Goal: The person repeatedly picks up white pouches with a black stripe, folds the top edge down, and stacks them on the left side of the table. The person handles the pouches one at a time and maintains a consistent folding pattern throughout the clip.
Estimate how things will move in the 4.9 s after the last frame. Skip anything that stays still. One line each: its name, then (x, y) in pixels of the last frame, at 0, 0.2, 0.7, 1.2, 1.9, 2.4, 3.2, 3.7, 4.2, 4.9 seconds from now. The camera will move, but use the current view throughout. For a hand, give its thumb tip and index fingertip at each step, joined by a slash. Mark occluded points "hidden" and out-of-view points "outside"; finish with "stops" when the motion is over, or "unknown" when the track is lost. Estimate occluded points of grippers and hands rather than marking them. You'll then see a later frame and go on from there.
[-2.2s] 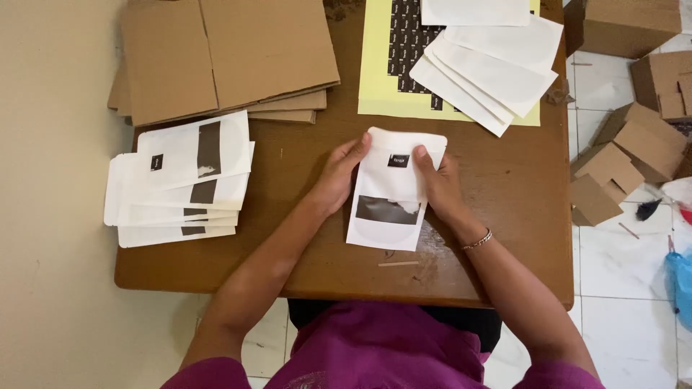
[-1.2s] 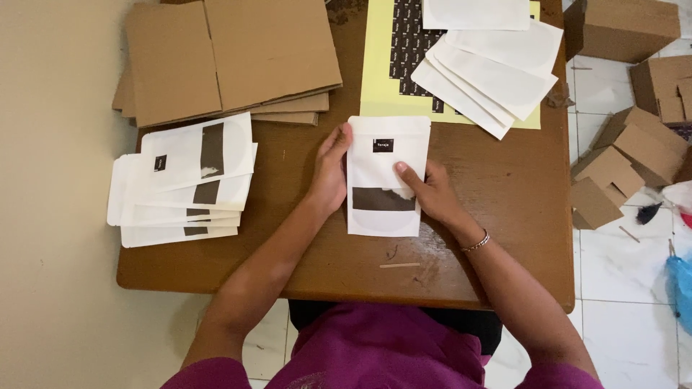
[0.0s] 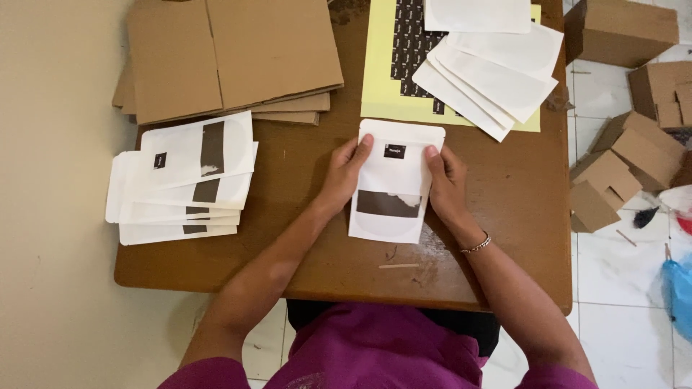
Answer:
white pouch with black stripe: (394, 182) (396, 184) (398, 188) (396, 188) (392, 194) (384, 195) (389, 190) (394, 191) (392, 144) (429, 99)
left hand: (371, 135)/(386, 139) (375, 141)/(386, 153) (387, 144)/(388, 165) (387, 142)/(386, 166) (396, 153)/(388, 172) (396, 156)/(385, 170) (362, 132)/(389, 151) (366, 132)/(378, 143) (348, 129)/(361, 131) (394, 159)/(385, 143)
right hand: (431, 150)/(416, 151) (439, 150)/(421, 155) (439, 151)/(422, 153) (432, 144)/(414, 135) (428, 156)/(408, 143) (420, 159)/(405, 151) (414, 153)/(409, 143) (419, 149)/(410, 152) (403, 159)/(405, 169) (410, 149)/(410, 157)

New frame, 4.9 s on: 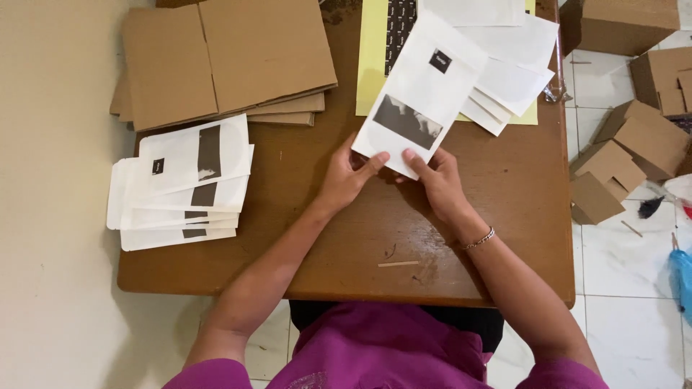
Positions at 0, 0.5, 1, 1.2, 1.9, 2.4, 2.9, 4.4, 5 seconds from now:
white pouch with black stripe: (421, 95) (386, 125) (387, 98) (371, 102) (386, 134) (399, 150) (364, 111) (379, 87) (399, 126)
left hand: (388, 157)/(379, 141) (331, 123)/(330, 115) (337, 126)/(314, 96) (333, 125)/(334, 117) (350, 151)/(348, 118) (321, 144)/(335, 110) (328, 122)/(310, 99) (393, 163)/(380, 138) (361, 141)/(352, 114)
right hand: (403, 146)/(404, 154) (434, 135)/(468, 109) (434, 139)/(436, 133) (406, 152)/(412, 144) (410, 151)/(409, 145) (413, 149)/(413, 150) (404, 158)/(416, 135) (410, 147)/(415, 141) (407, 155)/(412, 152)

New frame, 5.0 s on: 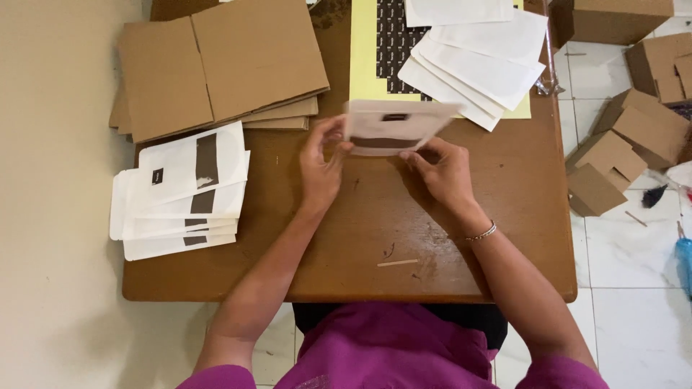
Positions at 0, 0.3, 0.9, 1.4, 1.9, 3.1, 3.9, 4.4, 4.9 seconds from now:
white pouch with black stripe: (391, 128) (388, 131) (359, 101) (286, 133) (201, 172) stops
white pouch with black stripe: (491, 39) (491, 39) (491, 39) (491, 39) (491, 39) (469, 59) (379, 101) (388, 113) (375, 117)
left hand: (354, 143)/(344, 118) (332, 135)/(334, 115) (364, 142)/(359, 140) (350, 139)/(351, 118) (365, 151)/(359, 127) (373, 154)/(374, 131) (368, 144)/(364, 127) (366, 141)/(369, 135) (362, 140)/(363, 130)
right hand: (401, 156)/(406, 152) (404, 158)/(409, 154) (397, 155)/(399, 146) (357, 161)/(348, 145) (355, 121)/(357, 100) (452, 77)/(477, 58) (409, 136)/(407, 127) (391, 147)/(392, 146) (385, 151)/(387, 147)

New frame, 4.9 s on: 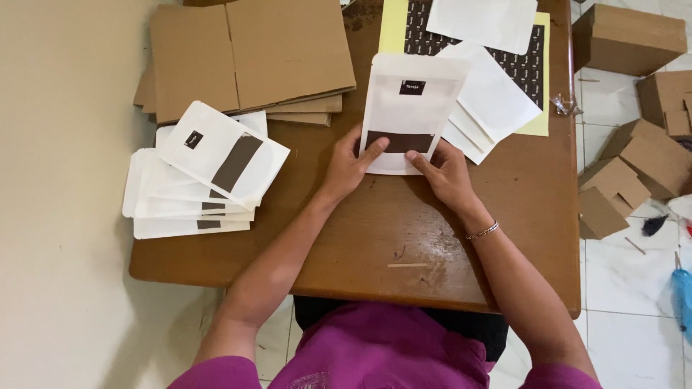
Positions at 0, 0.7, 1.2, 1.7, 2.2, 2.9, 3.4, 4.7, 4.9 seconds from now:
white pouch with black stripe: (409, 115) (414, 120) (405, 131) (409, 122) (404, 121) (403, 155) (401, 176) (411, 192) (409, 184)
left hand: (388, 138)/(389, 128) (392, 140)/(390, 150) (387, 133)/(387, 153) (399, 140)/(389, 156) (392, 137)/(386, 157) (384, 141)/(376, 165) (378, 135)/(375, 163) (393, 151)/(375, 178) (386, 141)/(371, 172)
right hand: (408, 152)/(409, 148) (412, 147)/(412, 152) (413, 149)/(411, 161) (415, 148)/(415, 158) (412, 144)/(411, 159) (410, 153)/(418, 171) (407, 159)/(416, 172) (424, 150)/(436, 173) (418, 142)/(436, 167)

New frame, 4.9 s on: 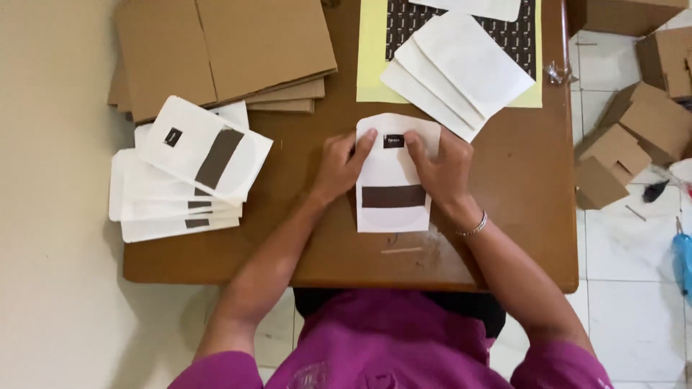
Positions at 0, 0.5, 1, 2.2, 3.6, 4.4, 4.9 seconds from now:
white pouch with black stripe: (395, 174) (394, 175) (396, 177) (393, 173) (56, 132) (354, 120) (407, 106)
left hand: (371, 129)/(359, 162) (366, 131)/(359, 162) (375, 142)/(362, 169) (365, 134)/(360, 164) (37, 161)/(23, 162) (359, 118)/(344, 129) (386, 145)/(382, 138)
right hand: (404, 128)/(425, 153) (412, 132)/(424, 160) (403, 130)/(422, 152) (433, 137)/(427, 160) (462, 110)/(432, 111) (402, 139)/(394, 119) (397, 143)/(406, 133)

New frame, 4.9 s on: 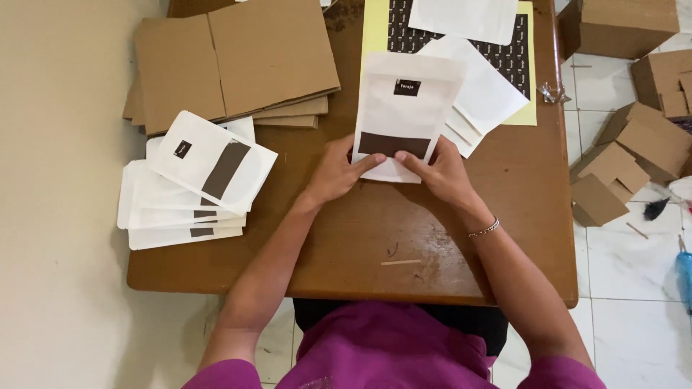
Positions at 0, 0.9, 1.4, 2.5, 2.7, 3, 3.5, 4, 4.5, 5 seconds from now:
white pouch with black stripe: (403, 118) (394, 123) (396, 143) (399, 136) (398, 135) (400, 132) (380, 123) (375, 99) (392, 124) (399, 148)
left hand: (384, 155)/(380, 148) (382, 150)/(379, 157) (380, 143)/(377, 153) (355, 150)/(339, 96) (363, 148)/(339, 95) (365, 145)/(339, 92) (351, 131)/(354, 126) (365, 142)/(360, 133) (371, 144)/(373, 137) (376, 165)/(379, 153)
right hand: (394, 152)/(403, 144) (405, 145)/(406, 152) (402, 148)/(409, 161) (408, 151)/(410, 144) (408, 150)/(408, 143) (405, 146)/(405, 140) (396, 152)/(400, 140) (391, 156)/(393, 147) (400, 150)/(402, 154) (430, 131)/(424, 146)

